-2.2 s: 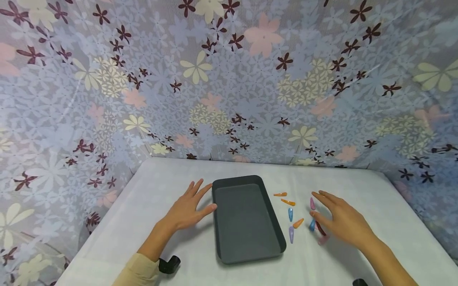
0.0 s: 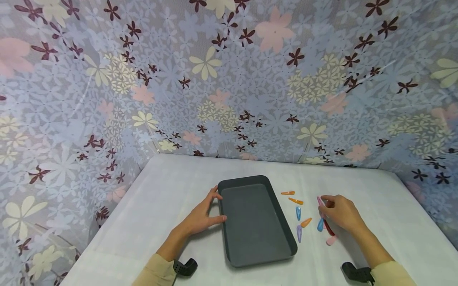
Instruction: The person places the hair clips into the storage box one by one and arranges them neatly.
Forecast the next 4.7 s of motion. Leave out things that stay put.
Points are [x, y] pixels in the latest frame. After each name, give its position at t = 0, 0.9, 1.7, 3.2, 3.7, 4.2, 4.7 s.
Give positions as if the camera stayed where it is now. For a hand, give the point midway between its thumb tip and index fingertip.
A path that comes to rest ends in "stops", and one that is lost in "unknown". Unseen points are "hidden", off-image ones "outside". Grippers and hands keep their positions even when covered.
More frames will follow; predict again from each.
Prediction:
dark gray rectangular tray: [255, 220] [258, 226] hidden [247, 248] stops
pink snap hair clip: [321, 202] [320, 202] [318, 202] [287, 212] [276, 220] [266, 220] [257, 219]
right hand: [325, 203] [325, 203] [324, 205] [297, 214] [287, 220] [278, 220] [269, 218]

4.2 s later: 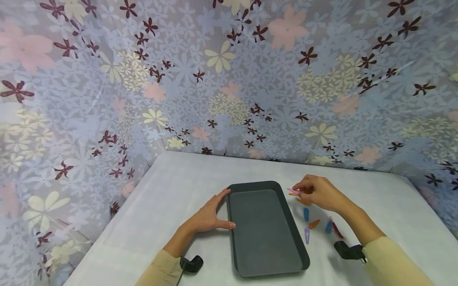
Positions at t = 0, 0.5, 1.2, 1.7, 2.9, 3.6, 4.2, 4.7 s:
pink snap hair clip: [293, 191] [287, 191] [277, 186] [271, 185] [256, 191] [251, 192] [246, 193] [243, 192]
right hand: [301, 191] [293, 190] [284, 186] [278, 185] [262, 189] [258, 190] [254, 193] [252, 192]

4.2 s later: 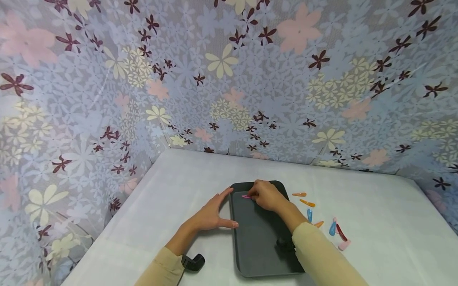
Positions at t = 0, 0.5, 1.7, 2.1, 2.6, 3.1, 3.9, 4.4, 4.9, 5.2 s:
right hand: [255, 196] [253, 195] [248, 194] [248, 193] [250, 192] [253, 189] [271, 186] [278, 182] [288, 186] [293, 191]

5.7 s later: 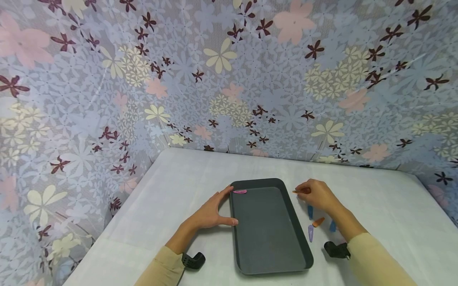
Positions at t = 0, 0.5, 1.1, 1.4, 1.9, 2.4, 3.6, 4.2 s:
orange snap hair clip: [308, 198] [308, 198] [306, 199] [306, 198] [306, 198] [307, 198] [306, 196] [301, 192]
right hand: [301, 191] [306, 194] [309, 197] [311, 197] [310, 197] [311, 198] [310, 195] [306, 191]

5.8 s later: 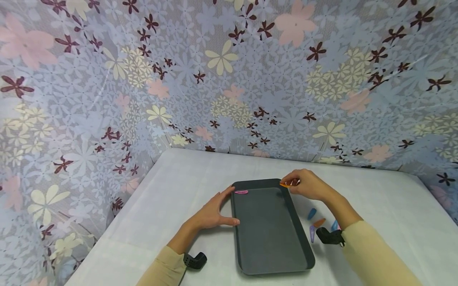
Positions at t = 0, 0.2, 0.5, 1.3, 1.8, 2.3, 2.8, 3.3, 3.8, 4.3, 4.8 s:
orange snap hair clip: [286, 186] [283, 186] [280, 186] [271, 188] [266, 188] [259, 190] [257, 192] stops
right hand: [290, 185] [288, 185] [284, 186] [275, 188] [271, 189] [264, 191] stops

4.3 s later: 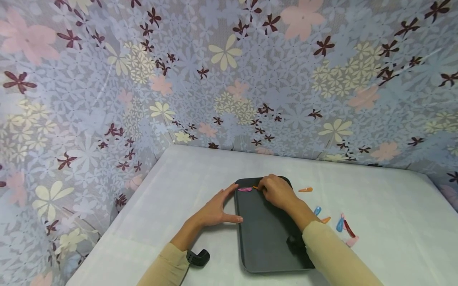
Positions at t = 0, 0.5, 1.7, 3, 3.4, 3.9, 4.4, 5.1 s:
right hand: [265, 188] [265, 189] [273, 183] [299, 181] [302, 186] [305, 192] stops

